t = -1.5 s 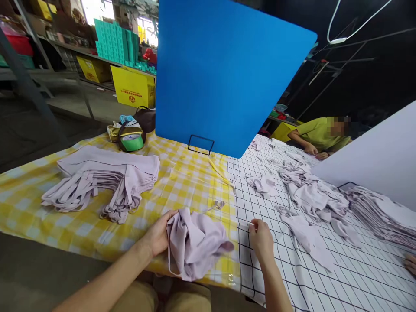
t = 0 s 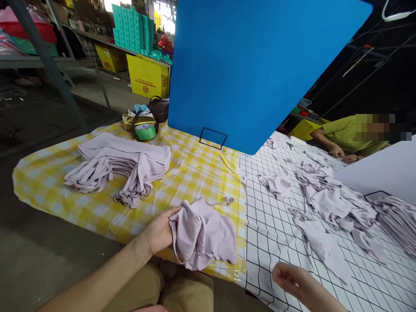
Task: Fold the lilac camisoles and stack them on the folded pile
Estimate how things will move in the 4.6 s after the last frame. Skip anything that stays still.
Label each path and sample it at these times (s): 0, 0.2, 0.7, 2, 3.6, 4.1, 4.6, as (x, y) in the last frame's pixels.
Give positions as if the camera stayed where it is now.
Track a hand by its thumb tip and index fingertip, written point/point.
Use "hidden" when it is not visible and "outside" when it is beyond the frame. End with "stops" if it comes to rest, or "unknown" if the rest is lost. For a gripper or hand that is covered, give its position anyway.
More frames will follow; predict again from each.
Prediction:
lilac camisole: (202, 233) (205, 233) (195, 234) (203, 204) (205, 260) (217, 287) (238, 266)
left hand: (184, 208)/(189, 206) (189, 210)/(198, 206) (171, 200)/(178, 201) (158, 195)/(162, 180) unknown
right hand: (273, 269)/(278, 277) (261, 267)/(271, 282) (231, 225)/(231, 226) (250, 222)/(251, 211) (229, 300)/(227, 305) unknown

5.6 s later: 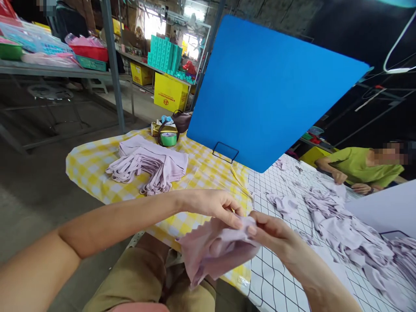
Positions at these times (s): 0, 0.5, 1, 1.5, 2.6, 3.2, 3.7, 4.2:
lilac camisole: (218, 249) (262, 256) (230, 231) (214, 213) (216, 214) (213, 216) (214, 209) (213, 210)
left hand: (244, 232)/(239, 233) (196, 214)/(194, 212) (202, 187)/(197, 192) (198, 185)/(205, 178) (195, 201)/(202, 196) (194, 187)/(191, 186) (192, 182)/(192, 183) (189, 182)/(195, 176)

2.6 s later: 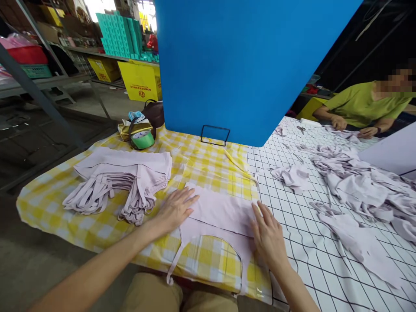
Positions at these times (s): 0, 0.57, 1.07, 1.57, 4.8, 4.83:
left hand: (189, 209)/(197, 199) (186, 190)/(183, 189) (182, 186)/(183, 187) (178, 187)/(184, 177) (250, 266)/(256, 237) (258, 273)/(264, 245)
right hand: (253, 222)/(250, 207) (256, 205)/(256, 209) (258, 200)/(256, 204) (255, 201)/(255, 195) outside outside

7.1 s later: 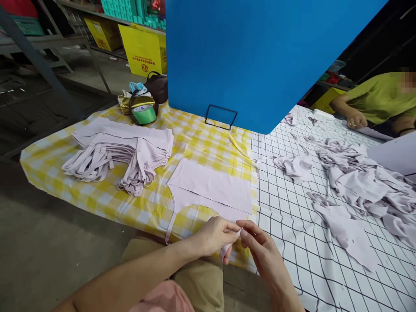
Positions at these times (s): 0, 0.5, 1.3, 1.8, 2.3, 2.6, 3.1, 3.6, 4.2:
left hand: (238, 237)/(241, 247) (238, 233)/(236, 242) (234, 228)/(241, 231) (234, 222)/(236, 217) (239, 225)/(232, 236) (232, 232)/(229, 234) (223, 204)/(225, 204) (226, 199)/(228, 200) (227, 199)/(228, 201)
right hand: (243, 229)/(238, 224) (239, 230)/(234, 224) (238, 229)/(234, 222) (234, 228)/(230, 227) (237, 233)/(230, 218) (233, 235)/(225, 223) (238, 219)/(234, 216) (239, 205)/(230, 202) (236, 202)/(228, 199)

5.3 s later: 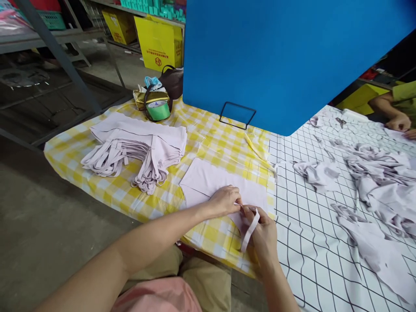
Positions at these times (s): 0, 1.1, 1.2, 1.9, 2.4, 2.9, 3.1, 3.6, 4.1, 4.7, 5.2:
lilac camisole: (224, 186) (225, 196) (225, 196) (223, 196) (217, 198) (219, 195) (219, 194) (222, 192) (225, 189) (226, 185) (226, 185)
left hand: (239, 206)/(239, 206) (215, 205)/(226, 193) (204, 204)/(214, 189) (196, 220)/(204, 196) (215, 252)/(227, 239) (214, 242)/(207, 255) (212, 235)/(203, 251) (204, 208)/(205, 207) (207, 189)/(208, 191) stops
right hand: (246, 207)/(242, 209) (201, 289)/(197, 277) (191, 273)/(190, 257) unknown

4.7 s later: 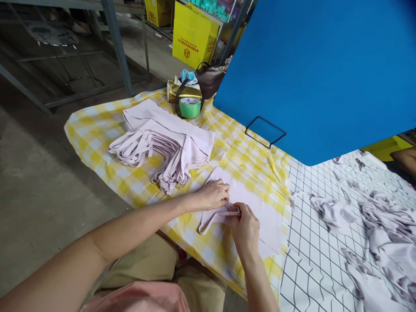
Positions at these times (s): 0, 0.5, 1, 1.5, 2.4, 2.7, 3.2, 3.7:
lilac camisole: (242, 203) (242, 202) (242, 202) (242, 210) (236, 208) (236, 208) (238, 208) (290, 202)
left hand: (226, 203)/(224, 206) (227, 203)/(223, 206) (229, 206)/(224, 207) (217, 207)/(226, 209) (215, 189)/(221, 175) (215, 176)/(215, 165) (220, 176)/(220, 176) (249, 170)/(249, 168)
right hand: (236, 214)/(230, 207) (236, 211)/(228, 208) (232, 209)/(228, 206) (233, 238)/(228, 218) (268, 227)/(270, 212) (282, 224)/(281, 223) (281, 220)/(281, 219) (346, 255)/(364, 233)

